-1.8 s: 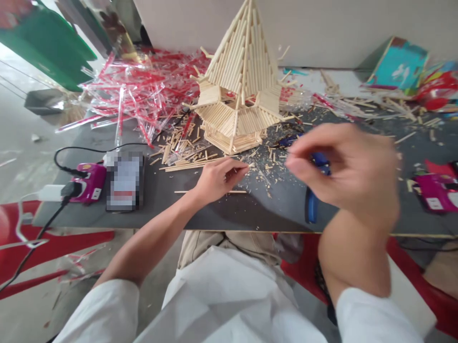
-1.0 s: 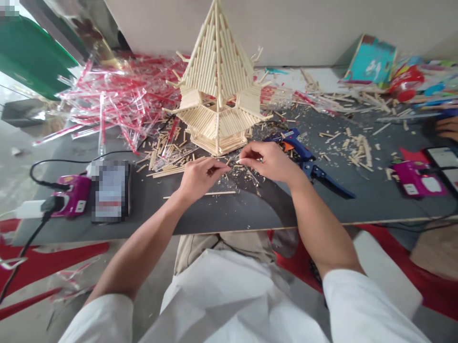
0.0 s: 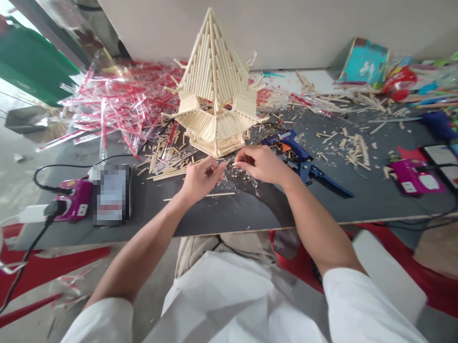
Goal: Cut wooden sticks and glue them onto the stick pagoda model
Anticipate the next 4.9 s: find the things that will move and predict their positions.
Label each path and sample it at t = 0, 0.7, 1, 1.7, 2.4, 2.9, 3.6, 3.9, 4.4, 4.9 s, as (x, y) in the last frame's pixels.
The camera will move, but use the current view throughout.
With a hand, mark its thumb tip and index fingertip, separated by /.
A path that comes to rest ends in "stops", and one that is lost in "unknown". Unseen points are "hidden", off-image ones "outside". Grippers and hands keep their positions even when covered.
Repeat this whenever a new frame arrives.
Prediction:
blue hot glue gun: (288, 142) (288, 142) (288, 142) (285, 139) (347, 46) (294, 20) (269, 50) (265, 55) (264, 52) (289, 45)
short wooden stick piece: (234, 165) (230, 172) (232, 168) (188, 69) (156, 80) (174, 89) (178, 97) (176, 99) (175, 99) (172, 100)
left hand: (225, 167)/(216, 175) (231, 176)/(234, 171) (228, 173)/(232, 168) (181, 83)/(186, 71) (155, 86)/(145, 70) (174, 100)/(166, 78) (178, 102)/(173, 94) (174, 105)/(171, 95) (174, 106)/(170, 98) (172, 105)/(167, 100)
right hand: (235, 165)/(239, 166) (230, 174)/(232, 173) (242, 171)/(248, 171) (276, 148)/(289, 146) (321, 80)/(330, 70) (280, 66)/(299, 48) (270, 81)/(273, 65) (270, 86)/(270, 69) (262, 80)/(271, 69) (283, 85)/(298, 69)

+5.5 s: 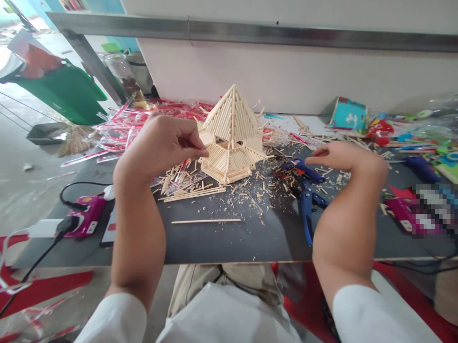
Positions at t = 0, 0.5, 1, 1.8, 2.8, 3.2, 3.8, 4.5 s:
short wooden stick piece: (208, 151) (229, 160) (229, 159) (238, 145) (230, 148) (233, 144) stops
left hand: (207, 152)/(199, 153) (223, 159)/(221, 161) (223, 157)/(222, 160) (228, 157)/(234, 151) (231, 145)/(229, 146) (228, 144)/(233, 145) (230, 144)/(230, 146) (229, 152)/(229, 154)
right hand: (303, 161)/(315, 155) (239, 162)/(234, 160) (228, 164)/(229, 159) (237, 154)/(239, 163) (232, 151)/(233, 148) (231, 144)/(239, 145) (229, 147)/(238, 145) (235, 148)/(238, 151)

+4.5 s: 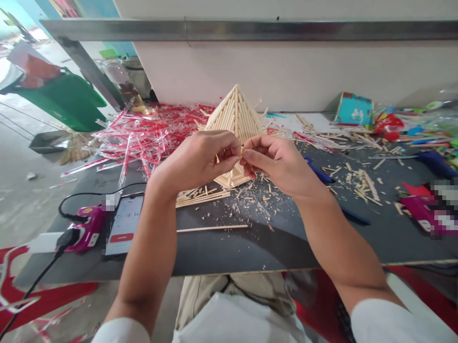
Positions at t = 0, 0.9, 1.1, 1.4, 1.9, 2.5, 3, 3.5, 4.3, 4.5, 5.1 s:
left hand: (235, 159)/(236, 161) (226, 150)/(232, 150) (228, 152)/(233, 150) (233, 155)/(235, 151) (233, 156)/(235, 152) (235, 157)/(235, 153) (232, 148)/(230, 151) (230, 150)/(227, 152) (233, 153)/(232, 154) (233, 151)/(228, 153) (235, 151)/(228, 152)
right hand: (243, 155)/(245, 157) (243, 155)/(244, 152) (245, 155)/(244, 153) (245, 156)/(243, 156) (244, 156)/(243, 158) (241, 158)/(242, 159) (245, 160)/(245, 155) (250, 162)/(250, 160) (244, 160)/(246, 156) (247, 156)/(244, 158) (248, 153)/(241, 157)

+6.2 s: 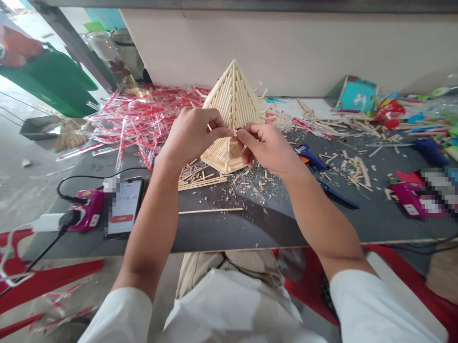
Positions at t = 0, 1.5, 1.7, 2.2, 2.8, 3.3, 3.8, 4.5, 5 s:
left hand: (229, 129)/(223, 133) (226, 135)/(226, 135) (225, 136)/(226, 136) (219, 133)/(220, 133) (162, 113)/(174, 126) (195, 149)/(199, 148) (206, 167)/(210, 174) (210, 169)/(212, 177) (215, 165)/(217, 147)
right hand: (232, 127)/(238, 143) (237, 136)/(232, 137) (237, 137)/(231, 136) (252, 130)/(248, 127) (285, 109)/(273, 116) (271, 146)/(264, 145) (248, 147)/(245, 141) (259, 150)/(257, 162) (248, 155)/(246, 155)

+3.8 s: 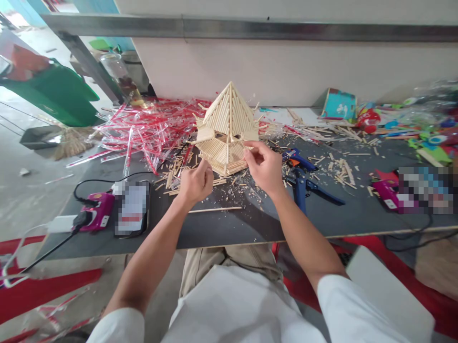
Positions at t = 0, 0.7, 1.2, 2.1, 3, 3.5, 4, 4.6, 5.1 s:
left hand: (208, 170)/(211, 175) (212, 171)/(214, 179) (216, 168)/(217, 152) (217, 166)/(214, 161) (205, 159)/(213, 157) (202, 160)/(211, 157) (194, 150)/(199, 152) (203, 154)/(202, 158) (213, 163)/(213, 172)
right hand: (244, 152)/(242, 146) (253, 154)/(253, 164) (245, 158)/(243, 158) stops

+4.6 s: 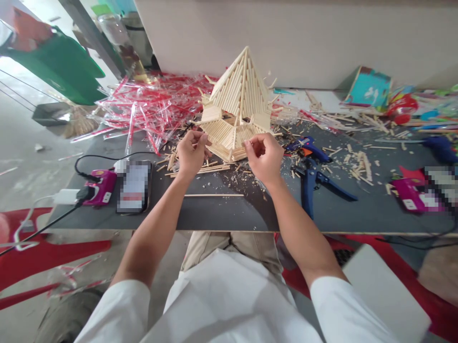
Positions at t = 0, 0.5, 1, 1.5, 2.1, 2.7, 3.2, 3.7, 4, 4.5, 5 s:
left hand: (206, 135)/(205, 140) (216, 145)/(216, 156) (204, 130)/(204, 131) (205, 142)/(205, 142) (208, 169)/(212, 174) (219, 167)/(223, 167) (228, 164)/(225, 163) (230, 168)/(229, 169) (230, 168)/(229, 169) (230, 168)/(231, 169) (238, 171)/(237, 167)
right hand: (246, 142)/(250, 146) (248, 140)/(251, 143) (250, 140)/(246, 140) (257, 138)/(250, 141) (272, 133)/(270, 134) (296, 121)/(296, 126) (271, 142)/(274, 141) (250, 162)/(258, 162) (248, 165)/(253, 165) (270, 156)/(276, 155) (251, 167)/(254, 165)

